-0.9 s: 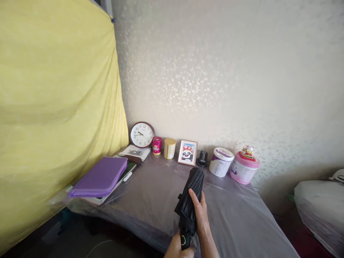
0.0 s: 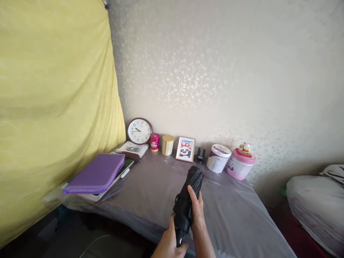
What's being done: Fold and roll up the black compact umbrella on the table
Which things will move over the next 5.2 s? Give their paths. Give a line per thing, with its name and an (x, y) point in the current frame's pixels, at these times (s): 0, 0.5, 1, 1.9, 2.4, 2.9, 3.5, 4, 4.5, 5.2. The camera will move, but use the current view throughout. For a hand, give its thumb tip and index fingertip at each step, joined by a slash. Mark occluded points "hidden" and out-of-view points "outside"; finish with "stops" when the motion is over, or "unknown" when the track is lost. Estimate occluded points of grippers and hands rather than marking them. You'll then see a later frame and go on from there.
black compact umbrella: (187, 202) (187, 204) (184, 204) (185, 206) (184, 205) (184, 205) (182, 203) (180, 201) stops
left hand: (185, 244)/(178, 215) (179, 245)/(173, 212) (182, 243)/(175, 211) (186, 232)/(184, 215) (186, 235)/(177, 207) (186, 221)/(175, 200) (179, 222)/(179, 199) (176, 217)/(177, 197) (174, 218)/(180, 204) (174, 219)/(170, 202)
right hand: (190, 187)/(189, 186) (189, 187)/(190, 186) (186, 188)/(188, 187) (191, 189)/(185, 192) (184, 189)/(186, 189) (187, 190)/(186, 189) (189, 197)/(186, 194) (188, 203)/(186, 202) (186, 203)/(185, 202) (182, 192)/(180, 191)

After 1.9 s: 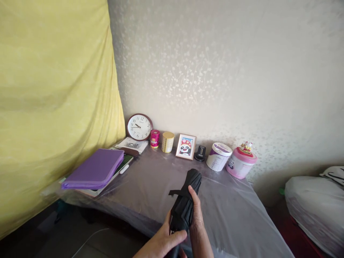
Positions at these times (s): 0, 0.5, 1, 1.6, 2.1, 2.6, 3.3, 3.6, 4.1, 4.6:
black compact umbrella: (184, 204) (184, 203) (184, 203) (181, 201) stops
left hand: (186, 231)/(183, 214) (185, 234)/(176, 205) (186, 220)/(174, 198) (178, 220)/(179, 197) (175, 215)/(177, 195) (173, 215)/(179, 202) (173, 216)/(170, 200) (169, 223)/(166, 202) (161, 228)/(171, 202) (159, 228)/(168, 203)
right hand: (191, 187)/(185, 191) (185, 188)/(186, 187) (187, 189)/(186, 188) (188, 195)/(185, 192) (187, 202)/(186, 201) (185, 202)/(184, 200) (181, 190)/(180, 189) (195, 190)/(192, 190) (179, 197)/(170, 191) (194, 201)/(189, 196)

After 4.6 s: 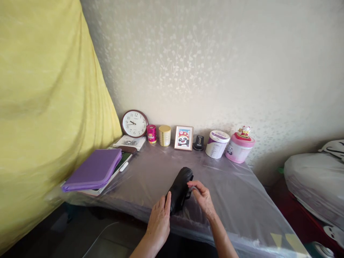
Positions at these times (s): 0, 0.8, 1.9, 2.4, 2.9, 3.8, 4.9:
black compact umbrella: (179, 191) (172, 190) (197, 196) (190, 187) (188, 183) (195, 191) (192, 193)
left hand: (162, 216)/(169, 193) (156, 205)/(155, 185) (176, 211)/(175, 204) (172, 215)/(164, 223) (179, 203)/(177, 202) (179, 210)/(178, 192) (179, 220)/(179, 199)
right hand: (193, 188)/(188, 185) (216, 200)/(210, 194) unknown

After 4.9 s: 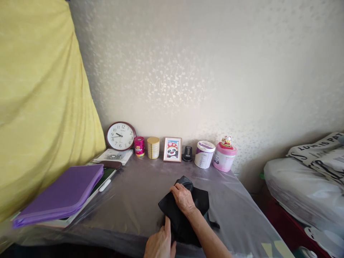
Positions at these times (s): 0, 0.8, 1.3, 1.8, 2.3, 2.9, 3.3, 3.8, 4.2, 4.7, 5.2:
left hand: (169, 244)/(169, 217) (172, 236)/(179, 211) (173, 246)/(178, 211) (169, 243)/(176, 210) (171, 246)/(175, 209) (173, 243)/(174, 214) (177, 230)/(181, 222) (176, 219)/(181, 211) (178, 223)/(180, 208) (179, 226)/(178, 207) (176, 225)/(175, 206)
right hand: (172, 190)/(171, 192) (174, 199)/(170, 201) (180, 179)/(179, 183) (207, 194)/(207, 194) unknown

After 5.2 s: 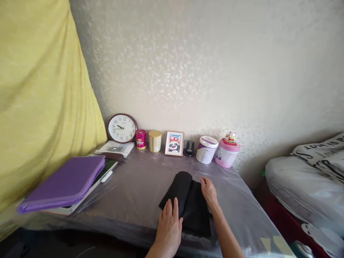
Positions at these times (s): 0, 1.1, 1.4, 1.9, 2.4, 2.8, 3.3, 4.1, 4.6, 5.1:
left hand: (177, 218)/(176, 200) (170, 232)/(175, 200) (172, 232)/(174, 201) (169, 226)/(169, 206) (179, 219)/(181, 200) (174, 224)/(177, 201) (170, 235)/(175, 199) (167, 233)/(174, 199) (168, 228)/(171, 197) (168, 229)/(171, 197)
right hand: (201, 180)/(199, 179) (196, 186)/(193, 184) (182, 179)/(182, 176) (174, 181)/(176, 175) (172, 184)/(169, 183) (175, 195)/(170, 192) (177, 179)/(173, 178) (182, 183)/(178, 178) (204, 189)/(201, 192) (202, 185)/(200, 190)

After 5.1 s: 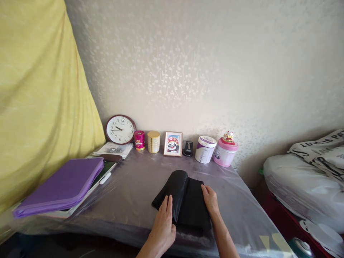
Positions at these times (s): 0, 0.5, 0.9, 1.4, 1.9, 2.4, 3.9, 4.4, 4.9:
black compact umbrella: (181, 200) (178, 199) (176, 198) (176, 199) (177, 198) (176, 199) (194, 200) (184, 199) (184, 198)
right hand: (201, 184)/(199, 189) (190, 172)/(188, 176) (179, 171)/(179, 169) (174, 175)/(174, 174) (172, 186)/(167, 185) (175, 184)/(171, 182) unknown

